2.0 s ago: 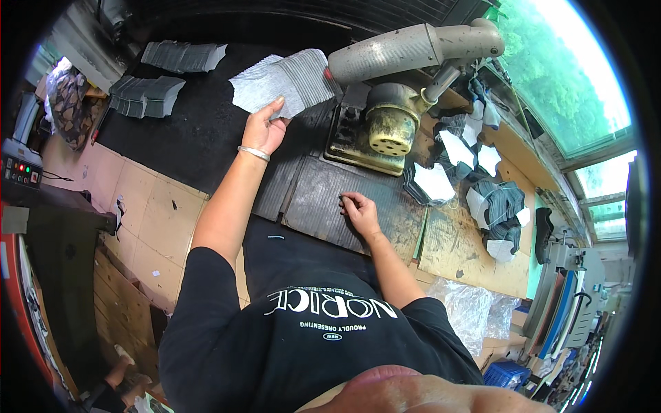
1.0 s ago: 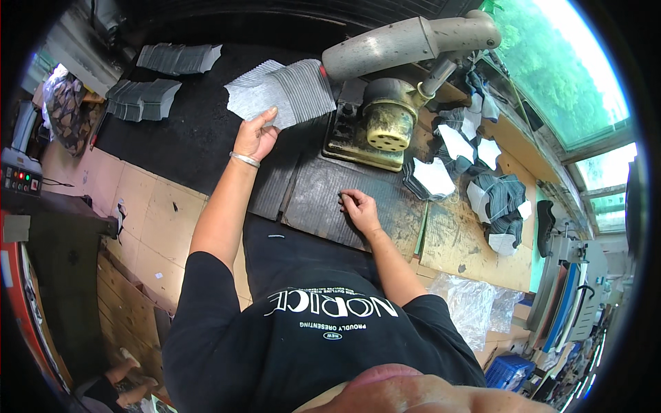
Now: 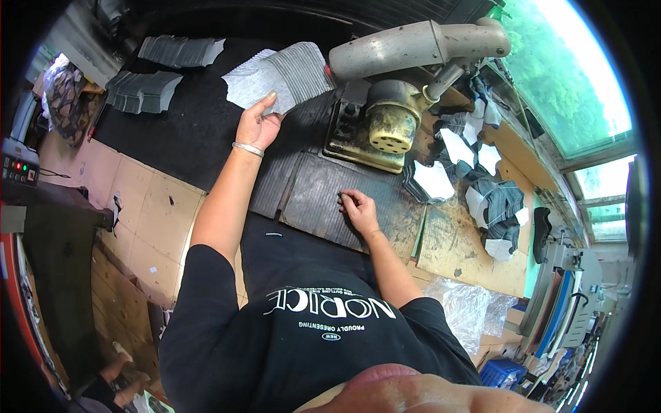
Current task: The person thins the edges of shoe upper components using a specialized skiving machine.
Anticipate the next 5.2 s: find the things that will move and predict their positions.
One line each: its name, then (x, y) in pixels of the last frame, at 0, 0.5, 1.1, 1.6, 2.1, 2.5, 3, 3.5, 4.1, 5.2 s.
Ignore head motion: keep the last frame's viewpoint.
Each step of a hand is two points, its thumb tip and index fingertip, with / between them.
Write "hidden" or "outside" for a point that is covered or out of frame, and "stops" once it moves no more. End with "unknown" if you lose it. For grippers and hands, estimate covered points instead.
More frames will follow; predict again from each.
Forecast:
stack of grey shoe upper pieces: (277, 80) (279, 82) (300, 124) (310, 148) (322, 153) (312, 152) (290, 88) (310, 62) (308, 70) (305, 71)
left hand: (270, 97)/(273, 87) (272, 100)/(275, 90) (293, 135)/(295, 121) (308, 161)/(310, 152) (314, 171)/(312, 163) (316, 172)/(314, 153) (292, 111)/(288, 102) (312, 85)/(304, 74) (308, 94)/(302, 84) (309, 91)/(308, 79)
right hand: (344, 197)/(341, 194) (345, 197)/(341, 193) (360, 166)/(348, 159) (326, 166)/(336, 153) (340, 164)/(342, 143) (329, 168)/(338, 146) (342, 195)/(344, 183) (340, 197)/(336, 192) stops

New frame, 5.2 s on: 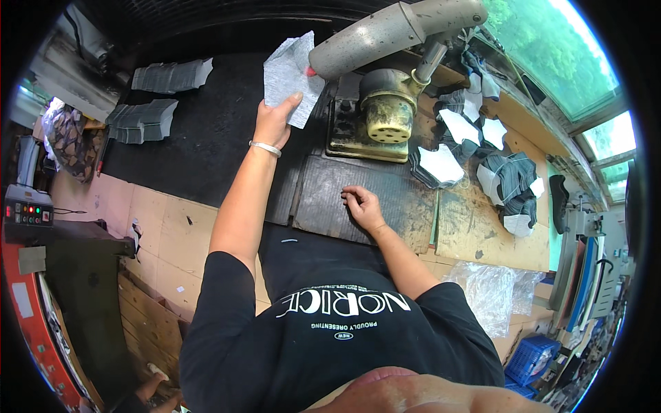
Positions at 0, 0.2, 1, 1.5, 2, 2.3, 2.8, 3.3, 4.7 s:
stack of grey shoe upper pieces: (291, 77) (296, 77) (312, 99) (304, 93) (293, 86) (301, 98) (289, 89) (287, 95) (292, 116)
left hand: (299, 96)/(296, 84) (303, 95)/(301, 83) (315, 112)/(314, 96) (308, 108)/(305, 91) (300, 106)/(297, 90) (304, 117)/(302, 99) (295, 109)/(291, 91) (293, 117)/(289, 99) (287, 138)/(288, 119)

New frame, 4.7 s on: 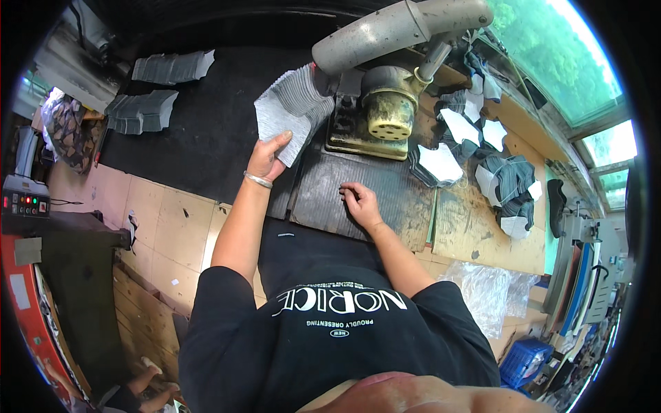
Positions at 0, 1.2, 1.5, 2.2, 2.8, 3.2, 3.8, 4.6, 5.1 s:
stack of grey shoe upper pieces: (292, 110) (302, 176) (215, 169) stops
stack of grey shoe upper pieces: (438, 164) (438, 164) (438, 164) (431, 161) (434, 162) (417, 173) (363, 186) (364, 177) (339, 189)
left hand: (287, 133)/(288, 114) (288, 181)/(293, 175) (212, 170)/(210, 170) (427, 182)/(416, 188) (421, 171)/(422, 178) (392, 183)/(378, 162) (359, 196)/(350, 171) (352, 187)/(327, 164) (322, 187)/(335, 176)
right hand: (347, 191)/(344, 188) (331, 188)/(345, 164) (386, 187)/(388, 179) (441, 166)/(445, 164) (438, 168)/(444, 162) (422, 185)/(428, 171) (388, 177)/(379, 163) (377, 184)/(380, 171) (356, 189)/(348, 187)

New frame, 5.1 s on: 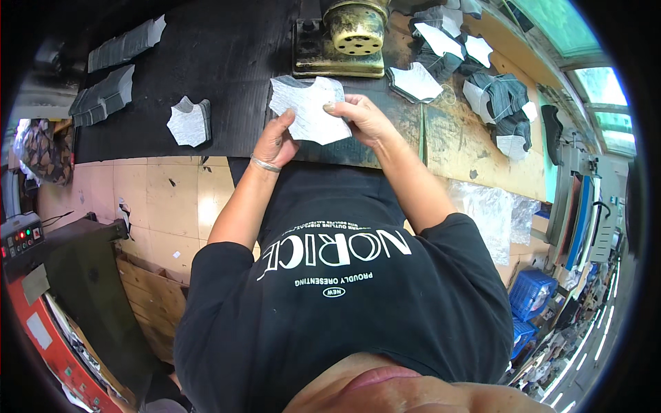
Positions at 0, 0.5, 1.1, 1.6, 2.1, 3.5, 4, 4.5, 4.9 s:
stack of grey shoe upper pieces: (310, 108) (287, 99) (208, 7) outside outside (245, 11) outside outside (236, 5)
left hand: (292, 111)/(306, 99) (288, 111)/(283, 90) (218, 17)/(208, 11) outside (245, 4)/outside (253, 21)/(245, 12) (237, 8)/(231, 1) (226, 5)/outside (245, 16)/(238, 7)
right hand: (330, 106)/(322, 107) (310, 100)/(308, 95) (328, 115)/(326, 112) stops

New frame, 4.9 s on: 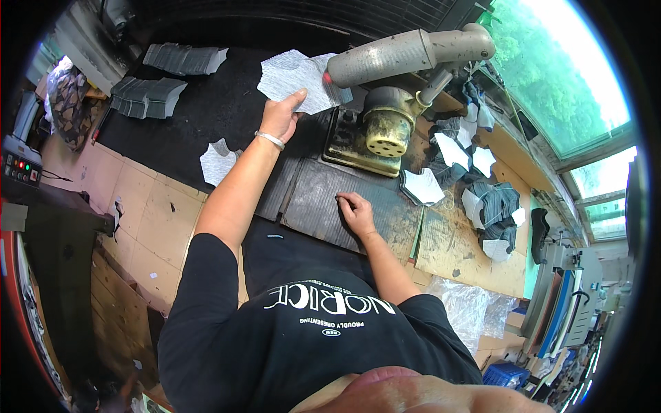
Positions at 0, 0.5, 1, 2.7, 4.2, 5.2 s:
stack of grey shoe upper pieces: (303, 82) (308, 98) (301, 88) (299, 97) (279, 73) (294, 102)
left hand: (304, 92)/(300, 81) (308, 109)/(305, 96) (300, 99)/(295, 89) (296, 110)/(294, 97) (278, 84)/(277, 79) (289, 115)/(287, 102)

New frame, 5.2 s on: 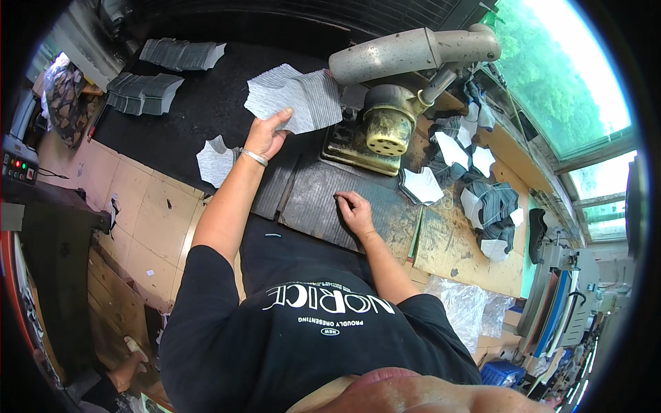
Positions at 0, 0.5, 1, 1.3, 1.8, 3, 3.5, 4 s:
stack of grey shoe upper pieces: (292, 99) (297, 107) (314, 146) (318, 149) (322, 154) (309, 68) (307, 78) (306, 85)
left hand: (288, 112)/(286, 99) (294, 120)/(293, 105) (314, 157)/(310, 149) (316, 168)/(318, 163) (319, 172)/(318, 161) (311, 87)/(301, 77) (307, 98)/(299, 88) (306, 105)/(299, 94)
right hand: (342, 199)/(340, 195) (346, 193)/(343, 188) (323, 164)/(335, 158) (334, 172)/(333, 161) (336, 168)/(342, 149) (344, 195)/(342, 190) stops

